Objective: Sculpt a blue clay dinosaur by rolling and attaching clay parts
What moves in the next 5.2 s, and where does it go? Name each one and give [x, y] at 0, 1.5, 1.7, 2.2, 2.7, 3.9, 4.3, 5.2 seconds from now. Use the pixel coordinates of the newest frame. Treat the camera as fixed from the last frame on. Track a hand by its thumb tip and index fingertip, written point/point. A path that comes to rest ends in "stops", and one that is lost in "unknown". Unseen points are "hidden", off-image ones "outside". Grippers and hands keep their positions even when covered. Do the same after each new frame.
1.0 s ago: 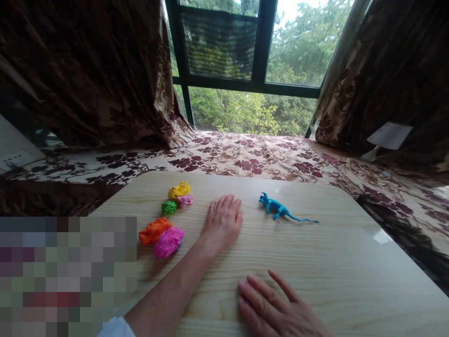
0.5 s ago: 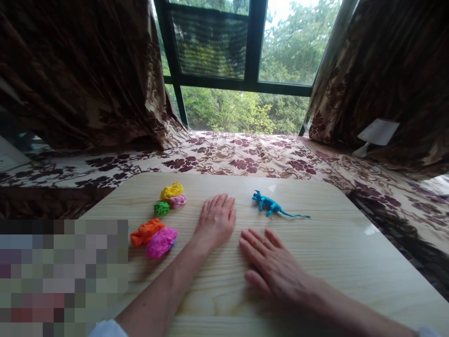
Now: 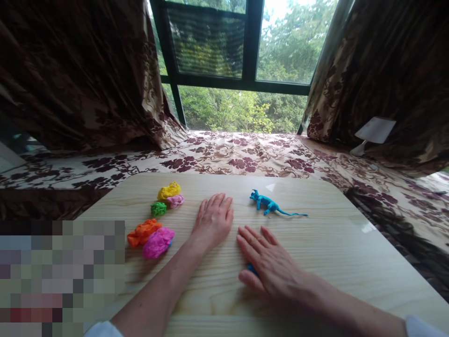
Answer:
long blue clay roll: [250, 269] [264, 219] [264, 222] [225, 210] [227, 204] stops
short blue clay piece: hidden hidden hidden hidden hidden [251, 218] [243, 231] hidden
small blue clay cone: hidden hidden hidden [277, 217] [265, 228] [269, 218] [266, 224] [267, 213]
right hand: [243, 292]/[236, 251] [265, 232]/[260, 228] [265, 236]/[262, 234] [273, 224]/[272, 222] [267, 235]/[262, 225] [275, 221]/[273, 216] [270, 227]/[264, 224] [273, 220]/[267, 217]

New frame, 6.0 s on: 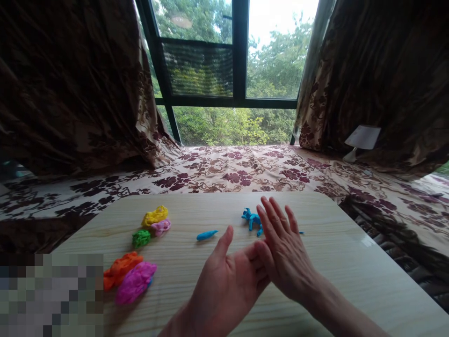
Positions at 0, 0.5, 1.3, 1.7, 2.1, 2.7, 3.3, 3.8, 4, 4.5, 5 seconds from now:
small blue clay cone: hidden hidden [269, 264] [265, 275] [263, 280] [256, 278] [262, 297] [264, 295] [262, 282] [263, 288] [262, 283]
left hand: [235, 227]/[273, 235] [233, 228]/[268, 230] [270, 269]/[279, 259] [263, 279]/[265, 280] [239, 238]/[242, 236] [240, 239]/[245, 241] [239, 237]/[245, 243] stops
right hand: [252, 249]/[251, 213] [248, 262]/[243, 224] [270, 234]/[261, 215] [288, 295]/[266, 274] [279, 301]/[263, 279] [275, 295]/[257, 274] [286, 321]/[262, 291] [289, 323]/[265, 291] [292, 301]/[265, 272] [289, 312]/[266, 286] [289, 306]/[267, 280]

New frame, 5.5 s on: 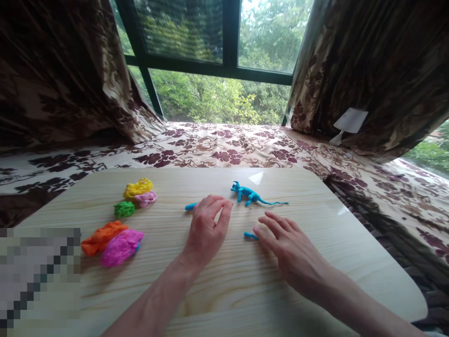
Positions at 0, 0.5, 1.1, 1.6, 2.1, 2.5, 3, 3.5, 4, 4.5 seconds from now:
small blue clay cone: [250, 236] [253, 226] [245, 218] [248, 219] [257, 213] [251, 216] [243, 217] stops
small blue clay bit: hidden hidden hidden hidden [229, 210] [221, 214] [221, 212] [220, 210] stops
left hand: [231, 209]/[235, 210] [249, 228]/[255, 227] [244, 225]/[247, 219] [243, 220]/[245, 221] [227, 212]/[226, 217] [220, 217]/[226, 210] [238, 220]/[240, 224] [239, 218]/[248, 215] [238, 216]/[244, 224] [240, 217]/[248, 222]
right hand: [277, 247]/[255, 232] [265, 207]/[253, 208] [253, 220]/[246, 219] [251, 224]/[244, 221] [257, 216]/[254, 217] [254, 220]/[245, 217] [251, 218]/[243, 215] [248, 220]/[244, 218] stops

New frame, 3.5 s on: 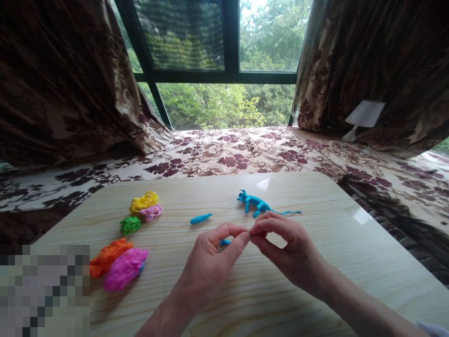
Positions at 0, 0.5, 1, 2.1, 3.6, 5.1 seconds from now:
small blue clay cone: [249, 234] [249, 235] [250, 238] [266, 255] hidden [296, 272]
left hand: [246, 237]/[256, 232] [245, 234]/[252, 242] [247, 236]/[257, 241] [231, 227]/[237, 224] [234, 229]/[241, 227] [235, 229]/[242, 227]
right hand: [256, 239]/[251, 236] [259, 240]/[253, 240] [260, 240]/[253, 237] [272, 254]/[260, 255] [304, 300]/[288, 262] [325, 297]/[292, 267]

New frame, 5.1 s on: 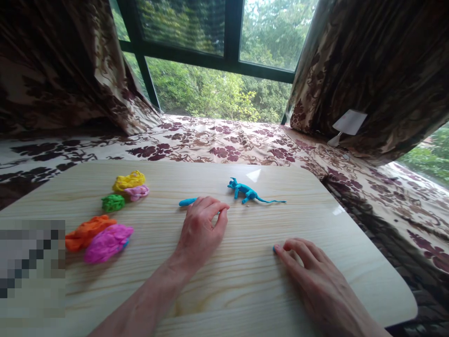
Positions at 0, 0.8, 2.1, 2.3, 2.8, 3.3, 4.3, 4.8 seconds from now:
small blue clay cone: [275, 250] [277, 254] [275, 244] [278, 235] [267, 234] [259, 234] [245, 235] [245, 235]
left hand: [224, 211]/[230, 210] [225, 211]/[231, 210] [225, 211]/[231, 209] [225, 211]/[230, 209] [199, 196]/[205, 192] [189, 194]/[197, 189] [210, 204]/[216, 200] [212, 205]/[218, 202]
right hand: [297, 270]/[272, 245] [301, 275]/[277, 248] [299, 265]/[278, 243] [304, 250]/[280, 231] [272, 236]/[267, 236] [218, 217]/[215, 220] [274, 249]/[267, 252] [289, 258]/[268, 243]

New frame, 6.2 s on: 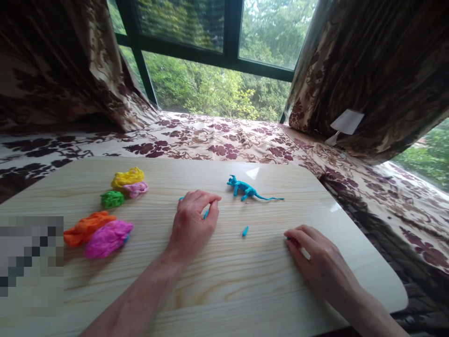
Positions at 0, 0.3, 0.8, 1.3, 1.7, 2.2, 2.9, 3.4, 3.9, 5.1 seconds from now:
small blue clay bit: [286, 238] [276, 242] hidden hidden hidden [282, 247] [277, 248] [282, 246] [282, 251] hidden
left hand: [216, 204]/[222, 201] [214, 204]/[221, 201] [216, 205]/[222, 203] [217, 205]/[222, 203] [218, 206]/[223, 204] [219, 206]/[224, 204] [220, 206]/[225, 204] [219, 206]/[224, 204] [218, 206]/[224, 204] [175, 187]/[184, 181]
right hand: [295, 243]/[287, 239] [286, 241]/[276, 237] [283, 262]/[272, 239] [288, 267]/[277, 239] [285, 260]/[274, 235] [289, 266]/[279, 240] [287, 269]/[277, 243] [294, 260]/[281, 235] [302, 259]/[286, 248] [226, 217]/[218, 222]

